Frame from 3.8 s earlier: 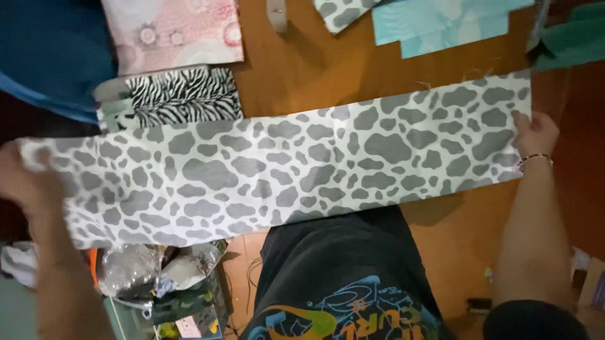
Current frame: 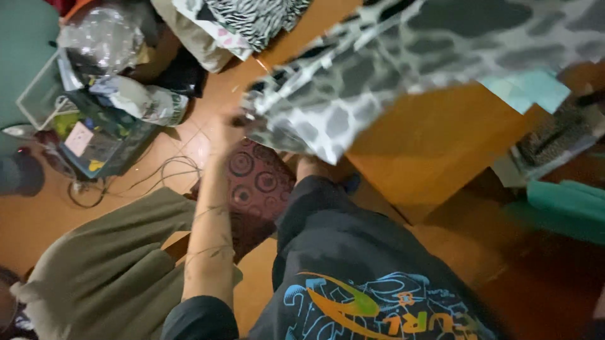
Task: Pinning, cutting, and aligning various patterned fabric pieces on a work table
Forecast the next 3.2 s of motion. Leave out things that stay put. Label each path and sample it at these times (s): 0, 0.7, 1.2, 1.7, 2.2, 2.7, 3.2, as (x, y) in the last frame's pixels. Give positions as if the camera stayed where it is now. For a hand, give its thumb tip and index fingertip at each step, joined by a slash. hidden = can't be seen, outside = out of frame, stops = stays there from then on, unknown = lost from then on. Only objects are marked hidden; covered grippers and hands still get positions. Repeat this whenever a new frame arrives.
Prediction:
long cow-print fabric: (406, 61) (370, 100) (337, 26) (368, 48) (359, 69) (356, 66) (352, 63)
left hand: (262, 124)/(254, 117) (204, 121)/(208, 110) outside outside outside (289, 88)/(267, 36) (202, 12)/(206, 17)

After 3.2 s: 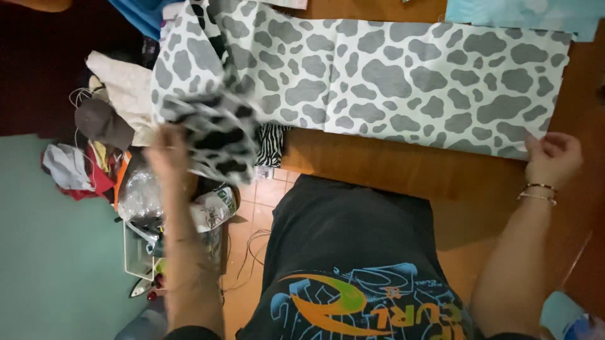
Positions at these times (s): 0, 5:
long cow-print fabric: (331, 80) (365, 39)
left hand: (174, 130)/(180, 131) outside
right hand: (527, 137)/(548, 136) outside

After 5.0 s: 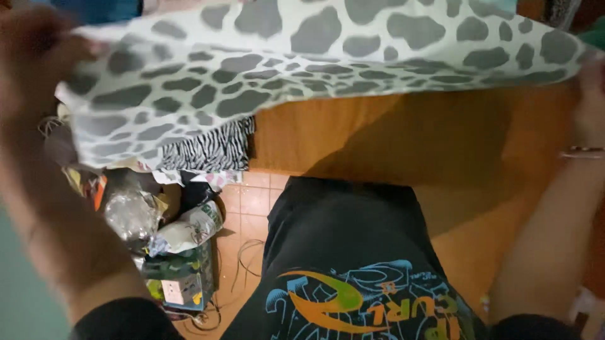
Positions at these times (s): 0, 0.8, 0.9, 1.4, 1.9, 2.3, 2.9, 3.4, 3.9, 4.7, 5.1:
long cow-print fabric: (307, 57) (303, 105) (306, 104) (310, 99) (311, 94) (311, 93) (310, 92) (312, 105) (313, 109) (303, 97) (309, 99)
left hand: (100, 46)/(71, 49) (236, 128)/(233, 125) (233, 126)/(228, 121) (240, 118)/(232, 124) (243, 110)/(240, 107) (420, 121)/(425, 92) (346, 113)/(339, 85) (140, 145)/(130, 117) (140, 110)/(133, 84) (62, 93)/(49, 87) (352, 99)/(335, 87)
right hand: (575, 75)/(576, 57) (496, 105)/(501, 100) (503, 100)/(509, 90) (505, 82)/(513, 87) (497, 70)/(511, 82) (481, 77)/(499, 76) (451, 95)/(476, 65) (464, 91)/(474, 93) (504, 63)/(507, 78) (496, 70)/(499, 83) (547, 4)/(558, 3)

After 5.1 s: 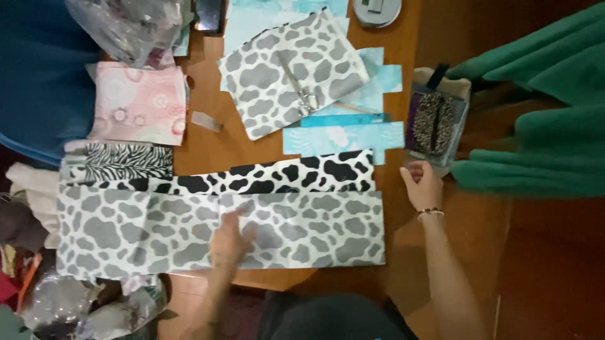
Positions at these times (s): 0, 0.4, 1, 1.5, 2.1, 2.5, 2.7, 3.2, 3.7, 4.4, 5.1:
long cow-print fabric: (222, 222) (215, 204) stops
black turtle-print fabric: hidden hidden hidden outside outside outside outside outside outside (371, 191) (339, 183)
left hand: (255, 228)/(244, 214) (312, 196)/(306, 180) outside outside outside outside outside outside outside (362, 191)/(344, 187) (330, 204)/(314, 190)
right hand: (401, 170)/(411, 168) (417, 125)/(418, 124) outside outside outside outside outside outside outside (410, 204)/(392, 186) (365, 182)/(375, 181)

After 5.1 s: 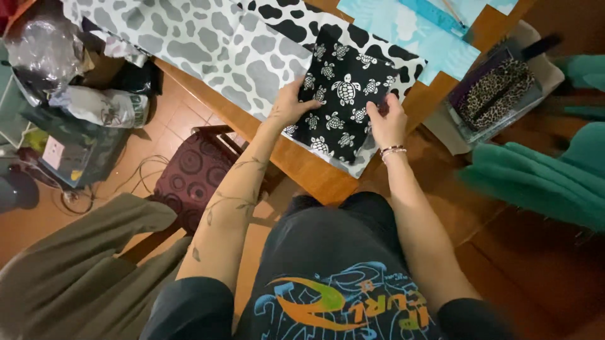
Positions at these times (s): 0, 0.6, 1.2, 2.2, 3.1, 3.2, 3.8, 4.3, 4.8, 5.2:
long cow-print fabric: (222, 47) (222, 47) (243, 48) (244, 48) (238, 51) (238, 50) (237, 46) (236, 49) (236, 48) (253, 57)
black turtle-print fabric: (344, 94) outside outside stops
left hand: (321, 103)/(315, 80) outside (246, 22)/(246, 13) outside (252, 0)/outside (254, 2)/outside (255, 1)/outside (253, 0)/outside (261, 2)/outside (355, 51)/(349, 47)
right hand: (369, 103)/(378, 108) outside (357, 90)/(366, 85) (374, 88)/(407, 75) (314, 124)/(346, 119) (316, 125)/(349, 123) (370, 123)/(394, 132) (379, 125)/(390, 133) (384, 121)/(389, 132) (387, 124)/(397, 132)

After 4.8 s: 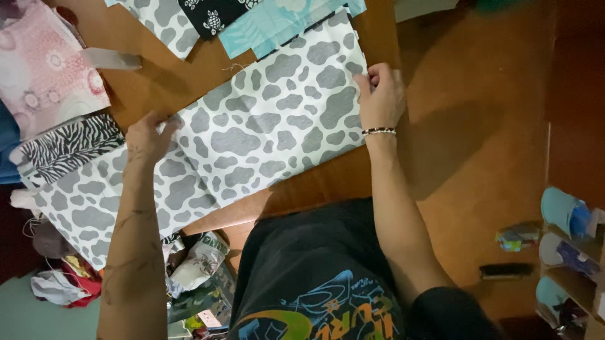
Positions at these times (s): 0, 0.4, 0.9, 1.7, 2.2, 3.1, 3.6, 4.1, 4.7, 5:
long cow-print fabric: (208, 159) (223, 152) (203, 135) (201, 137) (202, 136) (200, 148) (197, 151) (197, 156) (191, 161) (190, 165)
left hand: (179, 121)/(168, 117) (267, 62)/(260, 65) (322, 28)/(320, 30) (322, 29)/(319, 28) (321, 28)/(318, 29) (356, 107)/(352, 97) (325, 145)/(329, 122) (235, 160)/(205, 147) (325, 127)/(307, 102) (331, 128)/(315, 101)
right hand: (355, 74)/(370, 75) (360, 74)/(376, 67) (336, 97)/(344, 83) (307, 79)/(327, 43) (318, 113)/(343, 78) (323, 164)/(354, 126) (343, 146)/(355, 108) (326, 110)/(325, 77) (327, 110)/(320, 79) outside

